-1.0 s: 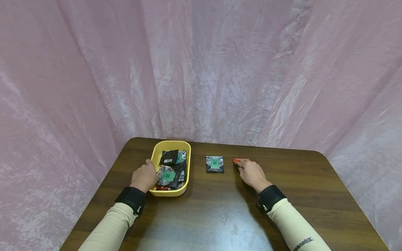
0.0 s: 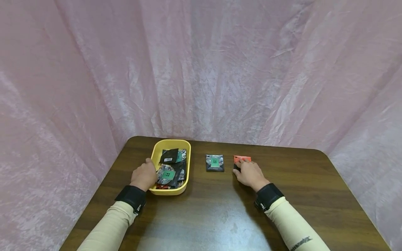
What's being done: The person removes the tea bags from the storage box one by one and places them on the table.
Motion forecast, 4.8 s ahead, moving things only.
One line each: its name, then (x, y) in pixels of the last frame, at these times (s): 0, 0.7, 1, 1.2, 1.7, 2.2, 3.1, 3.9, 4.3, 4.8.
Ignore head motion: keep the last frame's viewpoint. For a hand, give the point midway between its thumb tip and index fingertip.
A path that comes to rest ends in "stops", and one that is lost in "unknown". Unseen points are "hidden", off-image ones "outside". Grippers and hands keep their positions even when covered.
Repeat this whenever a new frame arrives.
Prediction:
green and black tea bag: (168, 174) (168, 174) (168, 174) (167, 175) (166, 175) (167, 173) (209, 148) (269, 167) stops
right hand: (232, 166) (183, 165) (172, 173) (170, 175) (167, 175) (168, 172) (214, 150) (273, 167) (267, 169) (265, 169)

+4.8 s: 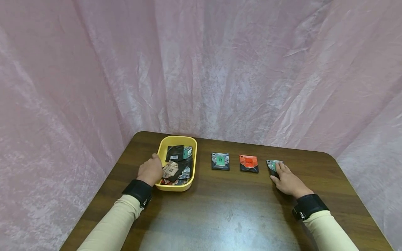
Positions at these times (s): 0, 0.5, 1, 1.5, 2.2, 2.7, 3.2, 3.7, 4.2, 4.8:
right hand: (271, 170) (266, 166) (220, 152) (186, 159) (171, 174) (167, 174) (166, 175) (170, 172) (171, 170) (174, 168)

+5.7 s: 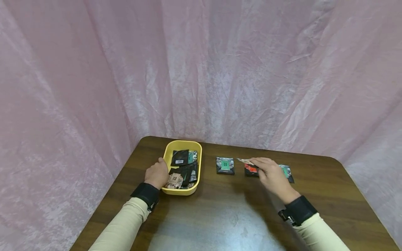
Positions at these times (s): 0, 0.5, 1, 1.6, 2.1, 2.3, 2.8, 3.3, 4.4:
beige and black tea bag: (247, 162) (300, 173) (306, 177) stops
right hand: (253, 162) (303, 174) (303, 180) (301, 180) (301, 175) (296, 168) (262, 152) (215, 148) (169, 183)

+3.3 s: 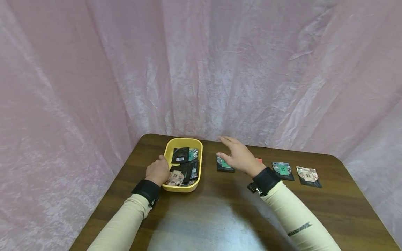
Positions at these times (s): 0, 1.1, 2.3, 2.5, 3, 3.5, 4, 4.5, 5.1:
beige and black tea bag: (178, 178) (172, 178) (173, 174) (173, 174) (173, 173) (173, 172) (174, 170) (182, 164) (211, 162)
right hand: (216, 145) (170, 181) (173, 178) (174, 177) (174, 174) (175, 174) (177, 172) (183, 162) (211, 162)

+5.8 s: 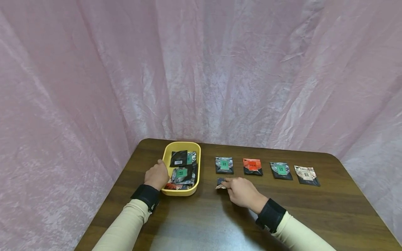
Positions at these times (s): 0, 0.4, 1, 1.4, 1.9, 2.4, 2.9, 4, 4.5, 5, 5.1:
right hand: (223, 185) (223, 191) (225, 191) (222, 191) (216, 186) (191, 172) (177, 176) (178, 176) (179, 175) (182, 172) (182, 172)

